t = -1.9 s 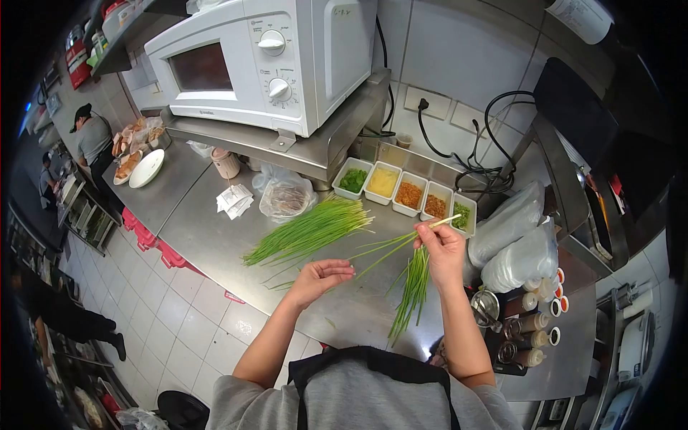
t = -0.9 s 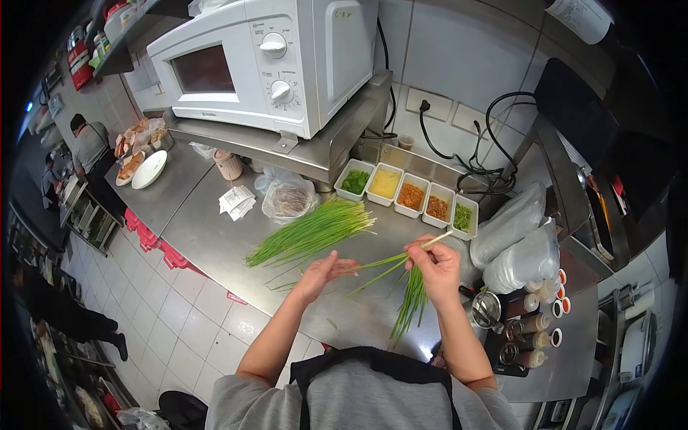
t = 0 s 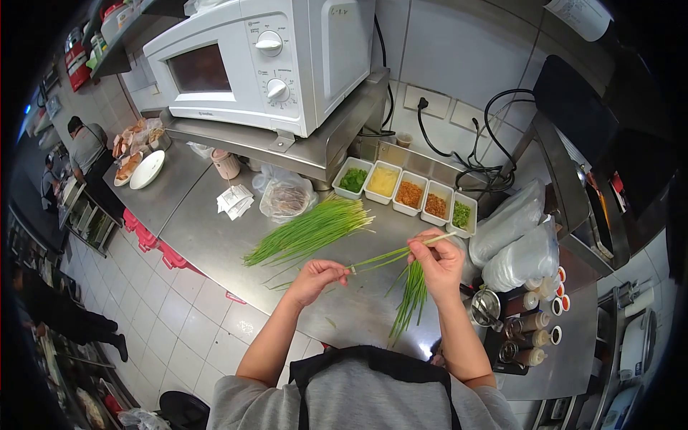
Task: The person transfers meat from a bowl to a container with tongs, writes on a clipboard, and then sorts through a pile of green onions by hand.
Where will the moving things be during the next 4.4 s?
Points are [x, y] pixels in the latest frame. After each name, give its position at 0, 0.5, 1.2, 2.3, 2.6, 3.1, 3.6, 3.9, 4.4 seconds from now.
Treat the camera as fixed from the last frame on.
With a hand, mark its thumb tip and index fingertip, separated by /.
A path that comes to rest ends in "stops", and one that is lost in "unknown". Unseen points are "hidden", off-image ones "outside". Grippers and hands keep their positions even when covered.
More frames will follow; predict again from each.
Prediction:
green onion stalk: [402, 252] [408, 251] [430, 265] hidden hidden hidden hidden hidden hidden
left hand: [340, 272]/[348, 273] [341, 264]/[350, 267] [334, 270]/[332, 270] [340, 288]/[341, 262] [386, 286]/[390, 260] [376, 285]/[358, 258] [445, 298]/[437, 270] [584, 285]/[593, 242] [623, 217]/[621, 185]
right hand: [411, 245]/[409, 247] [417, 242]/[414, 243] [428, 255]/[426, 265] [391, 285]/[395, 280] [396, 297]/[400, 291] [476, 387]/[467, 388] [441, 412]/[430, 414] [449, 407]/[435, 413] [517, 405]/[513, 410]

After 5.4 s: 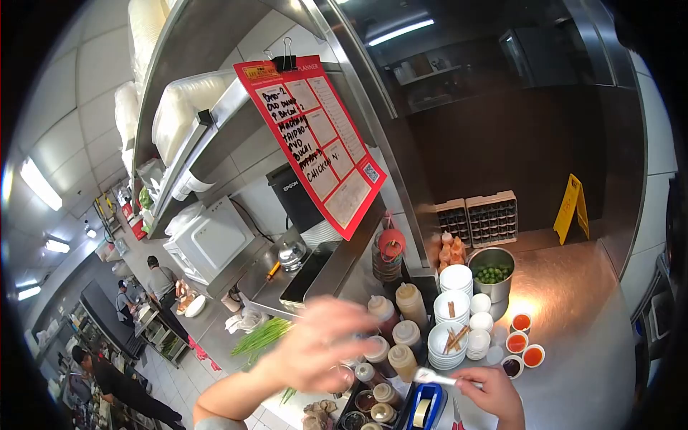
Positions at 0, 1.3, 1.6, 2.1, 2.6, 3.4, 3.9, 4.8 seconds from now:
white marker pen: [456, 382] [434, 198] [361, 157] [354, 163] [354, 164] [353, 160] [358, 160] [362, 157]
white marker cap: [426, 375] [261, 204] [289, 210] stops
left hand: [355, 368]/[370, 333] [285, 193]/[274, 206] [323, 199]/[297, 203] [327, 202]/[301, 205] stops
right hand: [458, 384]/[458, 380] [435, 204]/[424, 191] [365, 144]/[356, 156] [341, 152]/[345, 167] [337, 157]/[341, 169] [338, 152]/[342, 163] [345, 149]/[347, 162] [347, 148]/[350, 160]

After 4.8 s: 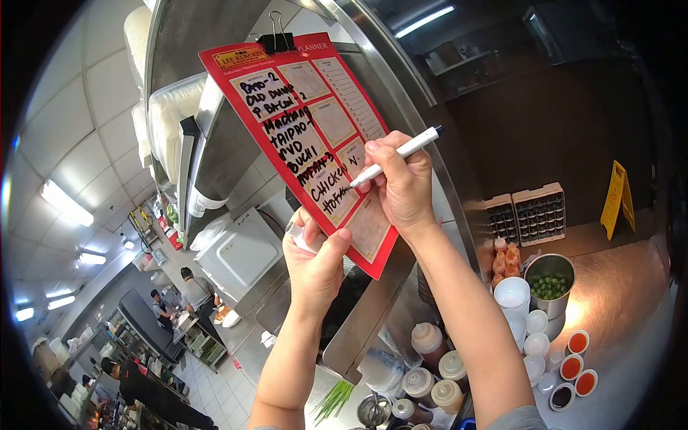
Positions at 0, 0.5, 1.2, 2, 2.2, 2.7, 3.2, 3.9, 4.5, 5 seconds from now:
white marker pen: [394, 157] [430, 177] outside outside hidden hidden hidden hidden hidden hidden
white marker cap: [300, 236] [291, 244] outside outside hidden hidden hidden hidden hidden hidden
red planner clipboard: [311, 148] [297, 152] [172, 423] hidden hidden hidden hidden hidden hidden hidden
crumpled brown cloth: hidden hidden outside outside outside outside [331, 427] [314, 423] [275, 406] [275, 406]
green onion stalk: hidden hidden hidden hidden hidden hidden hidden hidden [300, 345] [279, 359]
left hand: [347, 228]/[312, 235] [333, 232]/[305, 243] outside [316, 410]/[323, 407] [308, 397]/[307, 384] [311, 391]/[306, 375] [294, 360]/[296, 357] [309, 348]/[308, 345] [308, 345]/[307, 346] [281, 357]/[287, 360]
right hand: [372, 145]/[378, 163] [441, 159]/[422, 161] outside outside outside [306, 407]/[308, 394] [318, 424]/[320, 418] outside outside [285, 374]/[290, 370]

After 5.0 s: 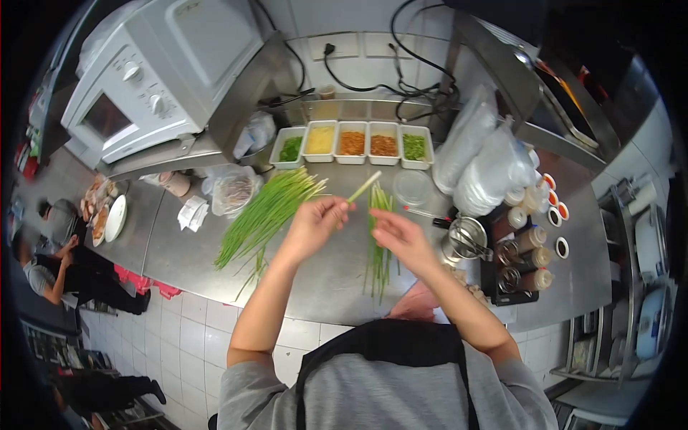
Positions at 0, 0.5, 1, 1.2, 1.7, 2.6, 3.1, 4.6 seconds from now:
green onion stalk: [334, 211] [368, 241] [355, 237] [339, 228] [344, 256] [282, 283] [278, 272] [337, 248]
left hand: [345, 205]/[352, 206] [373, 241]/[379, 244] [359, 237]/[367, 238] [338, 230]/[344, 236] [362, 248]/[349, 245] [297, 276]/[284, 275] [289, 265]/[278, 262] [303, 262]/[312, 264]
right hand: [374, 232]/[370, 222] [441, 175]/[427, 179] [390, 222]/[390, 222] [407, 211]/[406, 214] [373, 229]/[366, 230] [302, 267]/[294, 265] [321, 282]/[313, 282] [348, 246]/[348, 241]

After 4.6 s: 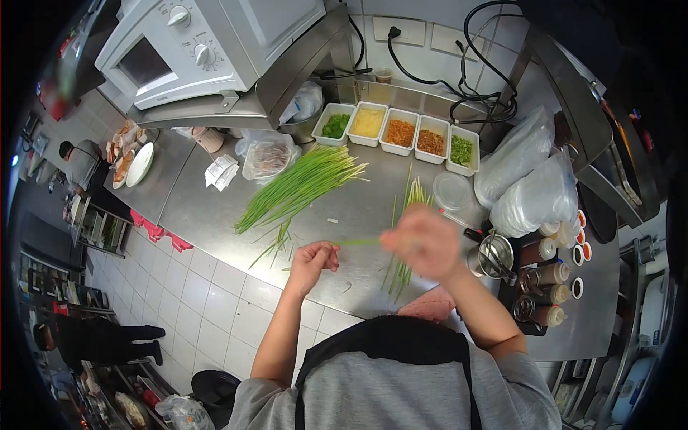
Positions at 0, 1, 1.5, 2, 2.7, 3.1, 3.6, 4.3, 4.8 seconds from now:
green onion stalk: [371, 241] [415, 230] hidden hidden hidden hidden hidden hidden hidden
left hand: [329, 245]/[338, 249] [326, 246]/[317, 224] [409, 229]/[409, 223] [375, 202]/[374, 199] [324, 230]/[300, 213] [339, 189]/[337, 182] [332, 176]/[330, 177] [332, 174]/[330, 173] [319, 165]/[318, 167]
right hand: [387, 245]/[389, 240] [416, 226]/[414, 208] [420, 226]/[413, 213] [418, 225]/[413, 215] [407, 207]/[409, 199] [368, 245]/[367, 230] stops

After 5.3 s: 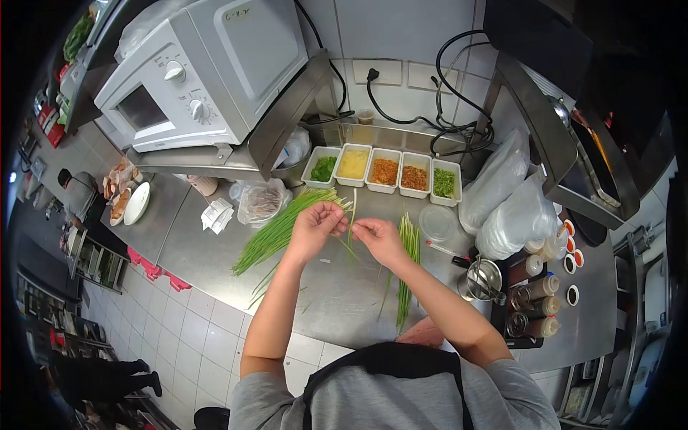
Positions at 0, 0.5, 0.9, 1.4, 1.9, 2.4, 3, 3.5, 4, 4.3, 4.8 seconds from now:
green onion stalk: [350, 231] [377, 286] [363, 277] [417, 259] hidden hidden hidden hidden hidden hidden hidden
green onion stalk: hidden hidden hidden hidden [299, 227] [334, 257] [322, 288] [351, 265] [360, 266] [364, 264] [365, 261]
left hand: [340, 211]/[342, 213] [305, 260]/[306, 255] [363, 266]/[373, 270] [352, 279]/[353, 278] [316, 222]/[311, 220] [342, 249]/[341, 252] [329, 273]/[330, 276] [339, 277]/[345, 275] [325, 288]/[345, 294] [347, 285]/[356, 286] [350, 277]/[350, 260]
right hand: [353, 229]/[353, 229] [376, 284]/[373, 290] [376, 275]/[376, 277] [419, 229]/[416, 238] [414, 246]/[417, 239] [350, 235]/[353, 237] [369, 277]/[358, 239] [377, 220]/[367, 230] [403, 215]/[388, 225] [391, 229]/[378, 235] [382, 240]/[373, 244]

